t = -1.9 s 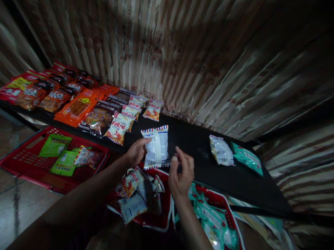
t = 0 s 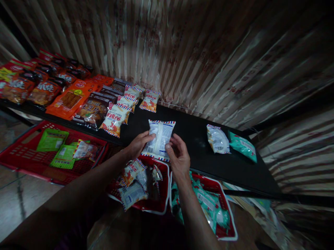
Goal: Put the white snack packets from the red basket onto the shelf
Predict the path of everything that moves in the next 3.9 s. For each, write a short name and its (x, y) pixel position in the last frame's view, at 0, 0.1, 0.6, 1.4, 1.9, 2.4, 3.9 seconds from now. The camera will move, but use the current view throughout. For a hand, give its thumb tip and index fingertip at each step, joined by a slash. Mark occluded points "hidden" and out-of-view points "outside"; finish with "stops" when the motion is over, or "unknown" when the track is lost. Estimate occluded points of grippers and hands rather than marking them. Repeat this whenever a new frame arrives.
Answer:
white snack packet with striped edges: (159, 140) (158, 140) (162, 135) (168, 134) (158, 121) (154, 113) (153, 111)
left hand: (173, 138)/(176, 136) (173, 138)/(175, 135) (169, 133)/(176, 133) (173, 139)/(172, 130) (162, 127)/(161, 120) (161, 127)/(162, 115) (164, 127)/(165, 116)
right hand: (183, 148)/(189, 137) (184, 149)/(189, 138) (181, 152)/(186, 136) (191, 143)/(188, 136) (174, 127)/(180, 123) (171, 115)/(175, 114) (170, 113)/(174, 110)

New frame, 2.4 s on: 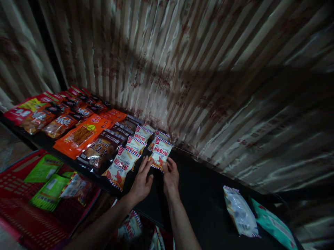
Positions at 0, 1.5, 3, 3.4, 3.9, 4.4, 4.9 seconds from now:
white snack packet with striped edges: (160, 153) (159, 151) (153, 131) stops
white snack packet with striped edges: hidden hidden hidden hidden (118, 233) outside outside
left hand: (167, 178)/(169, 162) (170, 177)/(172, 162) outside outside outside outside outside
right hand: (179, 164)/(183, 160) (177, 158)/(181, 154) outside outside outside outside unknown

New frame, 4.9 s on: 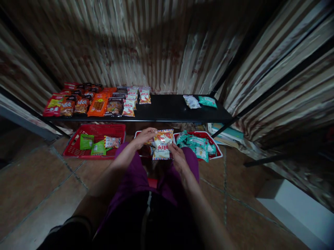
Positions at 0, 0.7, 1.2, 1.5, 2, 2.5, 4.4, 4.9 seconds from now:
white snack packet with striped edges: (162, 144) (158, 141) (165, 146) (163, 150) (154, 138) (153, 143) (162, 146) (165, 149)
left hand: (175, 135)/(173, 134) (170, 132)/(167, 134) (168, 141)/(171, 139) (179, 150)/(181, 147) (170, 139)/(169, 138) (165, 131)/(165, 133) (175, 142)/(173, 140) (174, 144)/(173, 142)
right hand: (183, 146)/(182, 146) (182, 148)/(183, 143) (190, 138)/(190, 133) (182, 139)/(180, 134) (179, 145)/(179, 140) (176, 149)/(176, 143) unknown

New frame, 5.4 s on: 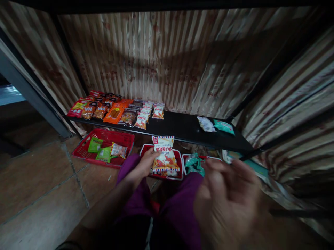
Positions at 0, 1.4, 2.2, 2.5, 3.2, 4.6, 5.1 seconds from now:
white snack packet with striped edges: (164, 154) (171, 146) (171, 147) (170, 148) (173, 147) (173, 130) (173, 126)
left hand: (179, 155)/(178, 152) (184, 155)/(181, 148) (183, 155)/(180, 149) (183, 156)/(180, 151) (185, 157)/(182, 153) (183, 126)/(182, 126) (182, 123)/(180, 123)
right hand: (219, 168)/(229, 155) (193, 160)/(192, 158) (193, 162)/(192, 159) (192, 162)/(192, 159) (194, 162)/(195, 159) (189, 136)/(190, 135) (184, 132)/(189, 125)

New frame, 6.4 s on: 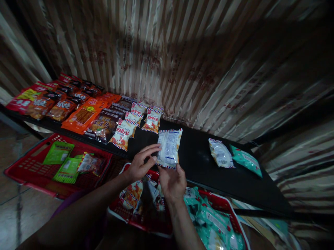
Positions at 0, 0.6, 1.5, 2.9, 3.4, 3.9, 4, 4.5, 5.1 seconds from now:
white snack packet with striped edges: (169, 148) (162, 144) (158, 136) (154, 132) stops
left hand: (174, 160)/(179, 153) (175, 158)/(175, 147) (164, 145)/(163, 134) (163, 147)/(166, 137) (166, 142)/(167, 131) stops
right hand: (194, 164)/(184, 151) (164, 167)/(183, 149) (174, 146)/(179, 142) (174, 135)/(179, 133) (188, 120)/(183, 120) (183, 119)/(177, 120) (182, 119)/(177, 120) (184, 119)/(179, 120) (181, 125)/(175, 124)

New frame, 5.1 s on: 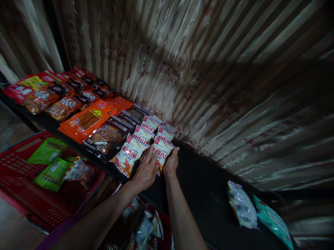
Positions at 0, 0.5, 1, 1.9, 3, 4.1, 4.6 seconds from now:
white snack packet with striped edges: (161, 152) (161, 153) (158, 154) (157, 151) (157, 158) stops
left hand: (172, 168)/(175, 153) (173, 169)/(178, 155) (166, 176)/(171, 161) (167, 174)/(171, 161) (142, 170)/(148, 153) (144, 164)/(147, 149) (144, 164)/(148, 149)
right hand: (194, 150)/(186, 146) (199, 162)/(195, 154) (187, 160)/(184, 154) (183, 159)/(183, 155) (157, 153)/(165, 146) (157, 142)/(167, 139) (157, 139)/(169, 137)

